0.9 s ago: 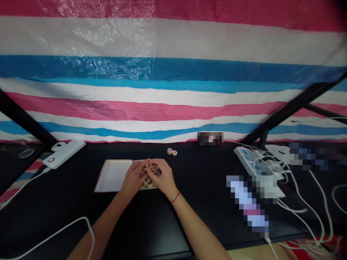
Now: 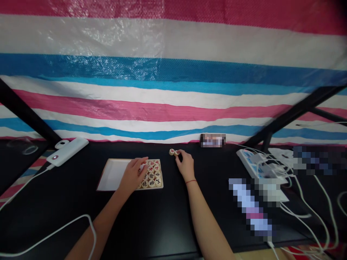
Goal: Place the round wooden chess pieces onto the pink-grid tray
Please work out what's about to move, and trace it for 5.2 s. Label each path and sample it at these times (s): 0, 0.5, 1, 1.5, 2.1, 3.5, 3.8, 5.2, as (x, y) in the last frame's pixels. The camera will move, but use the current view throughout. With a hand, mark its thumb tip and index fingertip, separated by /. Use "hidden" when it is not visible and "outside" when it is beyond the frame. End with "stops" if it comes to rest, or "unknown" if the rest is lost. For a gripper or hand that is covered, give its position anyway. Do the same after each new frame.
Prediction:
round wooden chess piece: hidden hidden hidden (157, 162) (183, 156) (181, 153) (181, 153) hidden
round wooden chess piece: hidden hidden hidden (154, 161) (146, 162) (155, 162) (158, 163) (180, 152)
left hand: (146, 165)/(149, 158) (145, 164)/(148, 159) (151, 163)/(148, 166) (154, 162)/(153, 160) (150, 160)/(152, 156) (154, 165)/(156, 157) (155, 167)/(159, 158) outside/(264, 246)
right hand: (178, 155)/(177, 152) (179, 154)/(178, 151) (160, 162)/(159, 160) (157, 167)/(156, 159) (185, 158)/(187, 154) (170, 159)/(169, 155) (159, 164)/(158, 161) (182, 156)/(182, 152)

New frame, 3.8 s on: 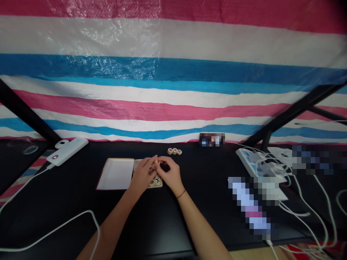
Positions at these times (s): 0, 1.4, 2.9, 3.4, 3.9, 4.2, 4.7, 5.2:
round wooden chess piece: (157, 162) (179, 151) stops
round wooden chess piece: hidden hidden hidden hidden (157, 161) (158, 158) (174, 155) (185, 153)
round wooden chess piece: hidden hidden hidden hidden (156, 159) (156, 156) (152, 153) (148, 153)
left hand: (154, 166)/(158, 157) outside/(257, 240) (146, 161)/(149, 160) (157, 161)/(153, 165) (156, 160)/(154, 157) (157, 157)/(157, 157) (155, 154)/(151, 152) (152, 155)/(148, 149)
right hand: (158, 163)/(157, 160) (181, 155)/(181, 151) (181, 152)/(181, 149) (161, 159)/(159, 159) (161, 163)/(159, 156) (159, 162)/(159, 157) (175, 155)/(173, 151) (185, 156)/(185, 154)

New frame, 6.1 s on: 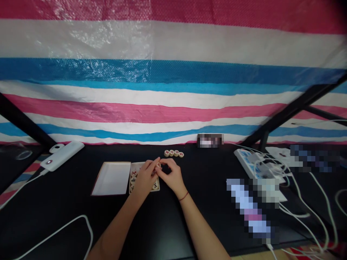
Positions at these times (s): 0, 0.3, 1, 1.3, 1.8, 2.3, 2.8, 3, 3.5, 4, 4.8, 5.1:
round wooden chess piece: (158, 165) (181, 154) stops
round wooden chess piece: hidden hidden hidden hidden hidden hidden hidden hidden hidden (149, 170) (168, 165) (166, 163)
round wooden chess piece: hidden hidden hidden hidden hidden hidden hidden hidden (133, 169) (146, 168) (135, 162) (137, 163)
left hand: (156, 168)/(161, 159) (157, 167)/(161, 159) (156, 167)/(160, 162) (157, 167)/(161, 163) (151, 164)/(155, 159) (137, 170)/(135, 173) (136, 171)/(134, 173) (134, 172)/(135, 174) (134, 171)/(135, 169) (148, 171)/(148, 167) (140, 165)/(137, 157) (141, 165)/(140, 158)
right hand: (157, 168)/(158, 163) (181, 156)/(181, 153) (182, 156)/(181, 154) (182, 157)/(180, 153) (183, 155)/(181, 152) (155, 165)/(154, 172) (154, 166)/(152, 170) (153, 166)/(152, 170) (155, 166)/(153, 167) (148, 174)/(147, 168) (167, 167)/(169, 164) (168, 166)/(167, 166)

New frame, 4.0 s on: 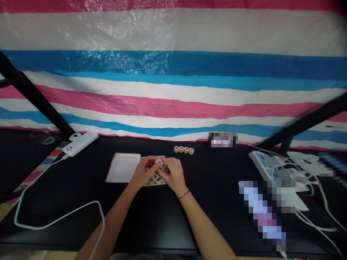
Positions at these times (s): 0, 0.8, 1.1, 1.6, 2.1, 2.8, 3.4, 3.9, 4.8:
round wooden chess piece: (160, 162) (177, 160) (176, 158) (176, 157) (176, 157) (177, 158) (178, 155) hidden hidden
round wooden chess piece: (157, 161) (146, 154) (149, 155) (158, 164) (181, 155) (177, 156) (178, 153) stops
left hand: (158, 164)/(158, 160) (151, 157)/(148, 149) (152, 158)/(150, 151) (158, 167)/(163, 157) (155, 163)/(158, 155) (155, 163)/(158, 158) (156, 164)/(158, 158) (152, 163)/(152, 162) (146, 164)/(146, 165)
right hand: (158, 166)/(158, 161) (177, 162)/(179, 159) (178, 161)/(177, 162) (158, 167)/(158, 163) (180, 156)/(181, 153) (177, 158)/(178, 157) (177, 156)/(179, 155) (165, 161)/(162, 159) (164, 161)/(162, 161)

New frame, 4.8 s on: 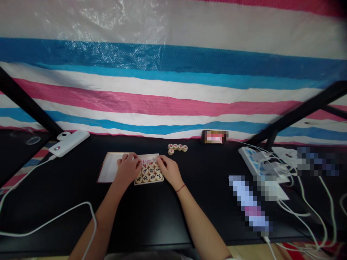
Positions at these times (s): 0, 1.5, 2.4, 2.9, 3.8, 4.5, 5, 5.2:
round wooden chess piece: hidden hidden (162, 157) (177, 156) stops
round wooden chess piece: hidden hidden (150, 157) (144, 154) (151, 164) (172, 154) (177, 152) (177, 152)
left hand: (139, 162)/(140, 164) (145, 163)/(145, 165) (151, 158)/(150, 156) (146, 157)/(146, 150) (150, 164)/(155, 156) (155, 165)/(156, 154) (152, 163)/(156, 155) (152, 163)/(156, 156)
right hand: (158, 159)/(156, 159) (158, 159)/(155, 159) (162, 160)/(160, 154) (177, 158)/(178, 155) (151, 169)/(151, 164) (172, 155)/(172, 152) (177, 155)/(177, 154) (177, 155)/(177, 153)

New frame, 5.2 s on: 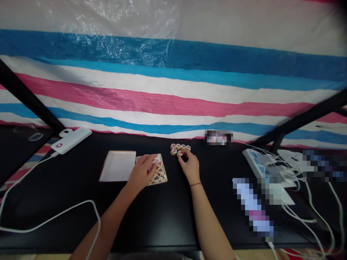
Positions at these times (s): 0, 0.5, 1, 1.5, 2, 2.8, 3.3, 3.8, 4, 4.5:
round wooden chess piece: hidden hidden hidden hidden (162, 162) (183, 155) stops
round wooden chess piece: hidden hidden hidden hidden (158, 162) (150, 157) (155, 162) (186, 155) stops
left hand: (155, 163)/(159, 156) (155, 163)/(159, 156) (151, 161)/(153, 160) (154, 164)/(154, 164) (160, 162)/(160, 159) (154, 159)/(152, 151) (154, 165)/(159, 156) (154, 163)/(157, 156) (153, 163)/(156, 157) (152, 163)/(155, 154)
right hand: (180, 156)/(180, 154) (179, 154)/(180, 152) (161, 160)/(157, 160) (161, 159)/(158, 161) (161, 165)/(157, 158) (184, 158)/(184, 156) (156, 166)/(155, 161) (187, 157)/(186, 155) stops

